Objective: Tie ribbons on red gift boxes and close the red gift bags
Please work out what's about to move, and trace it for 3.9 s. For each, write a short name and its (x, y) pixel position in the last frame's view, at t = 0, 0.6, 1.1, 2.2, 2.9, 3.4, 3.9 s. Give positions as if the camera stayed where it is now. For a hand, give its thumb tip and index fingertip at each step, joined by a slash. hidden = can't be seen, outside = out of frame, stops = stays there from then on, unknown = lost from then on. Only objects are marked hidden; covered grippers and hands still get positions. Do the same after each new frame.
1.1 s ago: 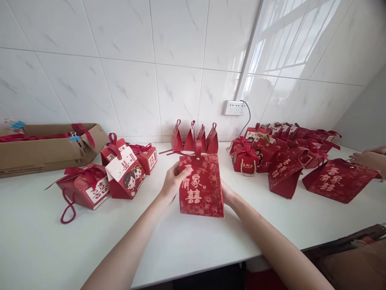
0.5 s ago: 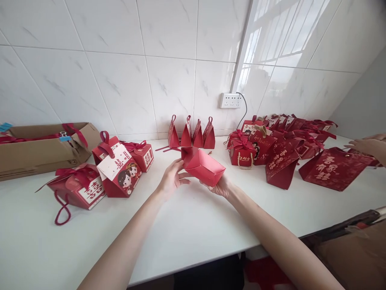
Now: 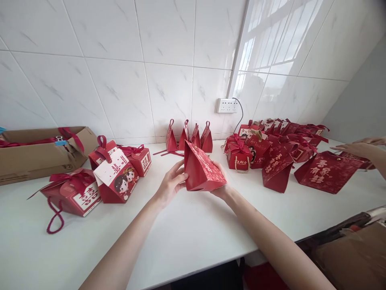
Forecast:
red floral gift bag with ribbon loop: (202, 169) (199, 167) (179, 154) (150, 153) (150, 158) stops
red floral gift bag with ribbon loop: (277, 168) (277, 168) (277, 168) (277, 168) (280, 170) (278, 171) (189, 189)
left hand: (189, 173)/(191, 159) (188, 165)/(188, 163) (181, 164)/(172, 159) (168, 167)/(146, 149) (192, 176)/(191, 167) (192, 178)/(192, 169) (188, 169)/(187, 173)
right hand: (212, 161)/(204, 165) (216, 157)/(206, 160) (211, 157)/(206, 160) (256, 188)/(251, 188) (287, 155)/(300, 164) (291, 160)/(288, 159) (202, 171)/(200, 174)

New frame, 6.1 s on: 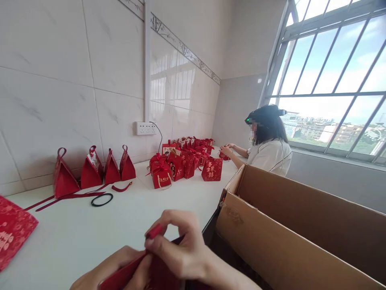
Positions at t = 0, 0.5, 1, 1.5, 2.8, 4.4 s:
red floral gift bag with ribbon loop: (148, 270) outside outside outside outside (239, 251)
right hand: (147, 239)/(147, 245) (196, 217)/(202, 236) (209, 247)/(207, 247) (211, 250)/(214, 242) (211, 242)/(222, 239) unknown

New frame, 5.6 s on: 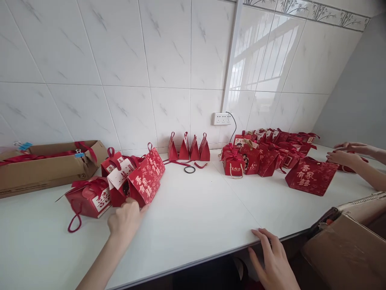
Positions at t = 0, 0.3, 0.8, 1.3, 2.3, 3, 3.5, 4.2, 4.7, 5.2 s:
red floral gift bag with ribbon loop: (269, 163) (269, 163) (269, 163) (269, 163) (269, 163) (269, 163) (266, 161) (275, 163) (182, 195) (182, 196)
left hand: (147, 203)/(134, 212) (181, 204)/(174, 201) (177, 183)/(165, 175) (176, 182)/(175, 175) (255, 246)/(262, 237) unknown
right hand: (253, 246)/(252, 233) (251, 247)/(250, 233) (250, 246)/(247, 232) (251, 245)/(248, 229) (272, 263)/(254, 233) (280, 181)/(277, 184) (269, 147)/(275, 143) (283, 146)/(284, 148) (191, 176)/(189, 173) (183, 172)/(185, 173)

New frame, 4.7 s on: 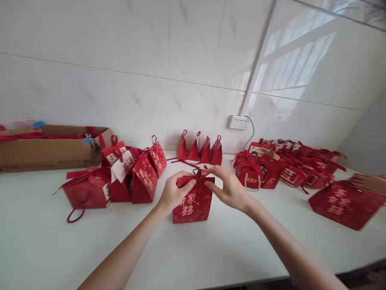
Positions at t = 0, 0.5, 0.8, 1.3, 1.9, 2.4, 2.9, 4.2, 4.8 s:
red floral gift bag with ribbon loop: (193, 200) (193, 200) (195, 199) (196, 198) (196, 199) (196, 200) (196, 200) hidden (197, 174)
left hand: (197, 178)/(196, 177) (194, 184)/(192, 191) (193, 182)/(191, 190) (194, 179)/(195, 179) (195, 178)/(194, 179) (194, 182)/(193, 181) (193, 180)/(193, 180) (209, 199)/(202, 177) (208, 224)/(194, 229)
right hand: (208, 180)/(205, 176) (198, 174)/(200, 176) (201, 181)/(198, 179) (200, 183)/(199, 183) (201, 184)/(203, 186) (200, 184)/(203, 185) (201, 184)/(199, 180) unknown

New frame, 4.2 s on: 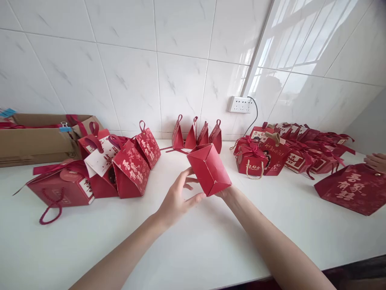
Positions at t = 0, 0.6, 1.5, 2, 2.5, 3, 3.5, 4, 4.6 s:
red floral gift bag with ribbon loop: hidden (190, 165) outside (14, 221) (40, 207) stops
red gift bag with wedding couple picture: hidden hidden hidden hidden (268, 182) (268, 180) (210, 186) (190, 188) (193, 196)
left hand: (205, 193)/(196, 167) (204, 218)/(188, 225) unknown

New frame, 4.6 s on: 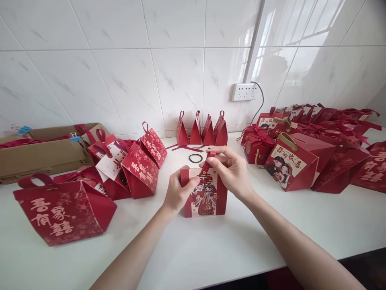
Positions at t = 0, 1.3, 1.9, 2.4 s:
red gift bag with wedding couple picture: (204, 192) (206, 193) (222, 185) (246, 193)
left hand: (198, 177)/(188, 184) (199, 177)/(203, 176) (166, 167)/(183, 174) (176, 166)/(182, 168)
right hand: (209, 157)/(208, 154) (203, 171)/(210, 175) (214, 153)/(201, 164) (220, 154)/(198, 168)

